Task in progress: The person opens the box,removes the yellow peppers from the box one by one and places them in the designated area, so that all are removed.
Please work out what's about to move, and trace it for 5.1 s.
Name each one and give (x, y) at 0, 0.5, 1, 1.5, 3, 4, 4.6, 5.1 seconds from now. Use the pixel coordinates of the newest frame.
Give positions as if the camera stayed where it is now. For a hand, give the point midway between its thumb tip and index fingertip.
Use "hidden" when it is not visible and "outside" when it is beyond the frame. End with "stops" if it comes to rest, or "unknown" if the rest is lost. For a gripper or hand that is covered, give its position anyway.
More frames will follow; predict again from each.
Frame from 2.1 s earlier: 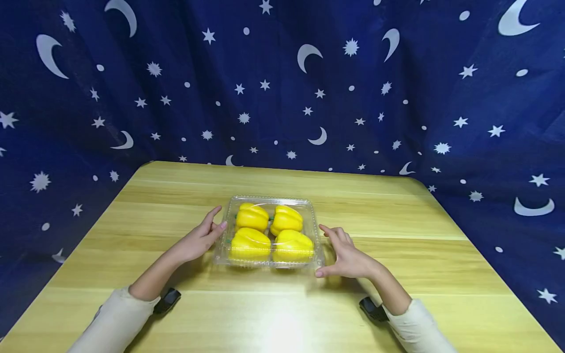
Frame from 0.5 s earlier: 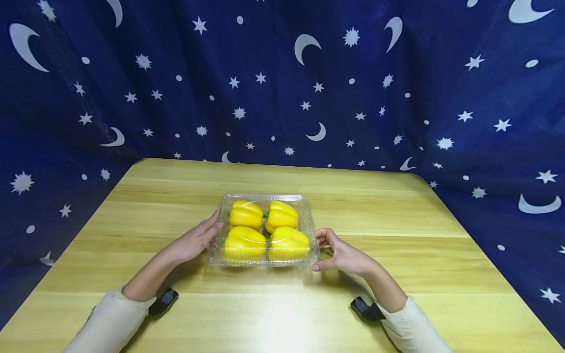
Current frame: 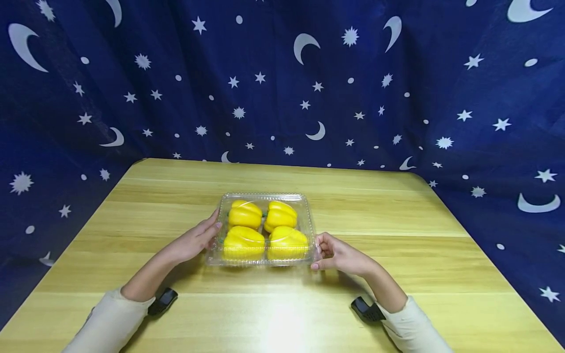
right hand: (321, 261) (321, 262) (321, 262) (320, 265) (320, 258) (316, 244) (316, 243) (317, 249)

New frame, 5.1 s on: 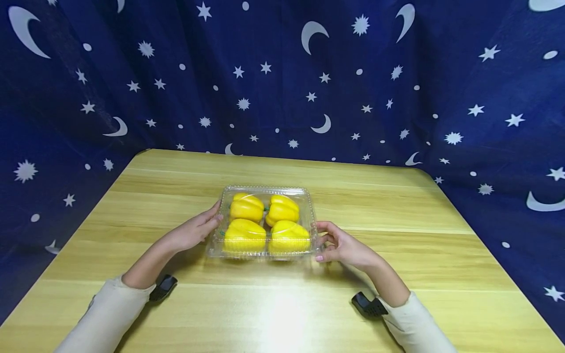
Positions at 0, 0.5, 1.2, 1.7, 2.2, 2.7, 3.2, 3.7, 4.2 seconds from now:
left hand: (224, 208) (223, 207) (214, 230) (217, 238) (219, 236) (222, 234) (220, 238) (219, 242) (221, 243)

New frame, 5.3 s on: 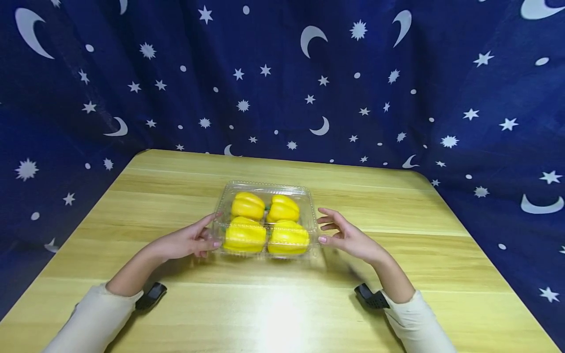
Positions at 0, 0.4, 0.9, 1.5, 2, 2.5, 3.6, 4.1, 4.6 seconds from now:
clear plastic clamshell box: (266, 220) (265, 219) (265, 217) (266, 204) (267, 196) (266, 198) (264, 204) (264, 208) (264, 210)
right hand: (325, 226) (327, 211) (331, 196) (330, 177) (319, 172) (317, 169) (313, 174) (313, 177) (314, 180)

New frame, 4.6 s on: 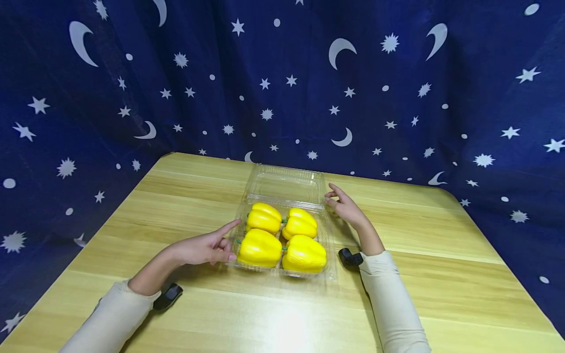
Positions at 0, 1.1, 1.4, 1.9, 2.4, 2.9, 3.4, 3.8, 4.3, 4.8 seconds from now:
yellow bell pepper: (300, 224) (300, 224) (300, 224) (300, 224) (300, 224) (298, 223) (298, 222) (300, 219) (304, 209) (324, 196)
right hand: (335, 191) (328, 187) (318, 193) (300, 208) (295, 215) (297, 219) (297, 219) (298, 217) (306, 206) (328, 192)

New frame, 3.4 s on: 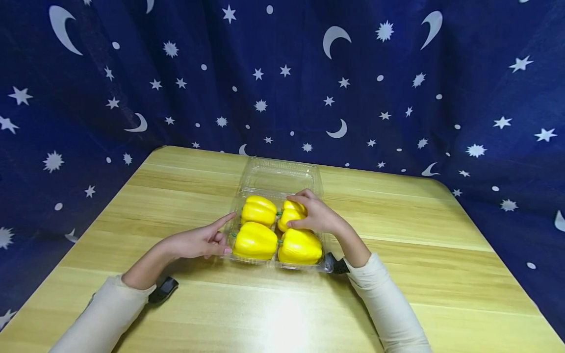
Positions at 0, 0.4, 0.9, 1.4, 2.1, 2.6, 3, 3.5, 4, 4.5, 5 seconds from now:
yellow bell pepper: (293, 215) (295, 212) (300, 202) (319, 188) (340, 192) stops
right hand: (292, 211) (293, 210) (301, 199) (323, 184) (345, 185) (343, 189) (344, 191) (342, 194) (346, 195) (349, 195) (352, 200)

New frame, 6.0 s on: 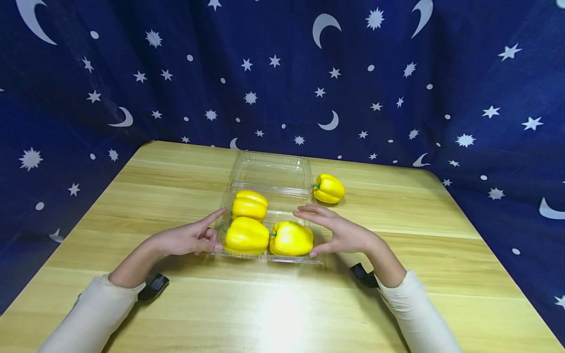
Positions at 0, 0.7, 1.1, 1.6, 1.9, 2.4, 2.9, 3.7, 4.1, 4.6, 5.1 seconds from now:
yellow bell pepper: (291, 238) (291, 238) (290, 238) (290, 236) (289, 234) (291, 232) (293, 229) (303, 218) (310, 212) (329, 201) (351, 192)
right hand: (309, 236) (302, 241) (298, 238) (297, 237) (297, 234) (300, 229) (304, 224) (316, 216) (323, 212) (344, 199) (367, 191)

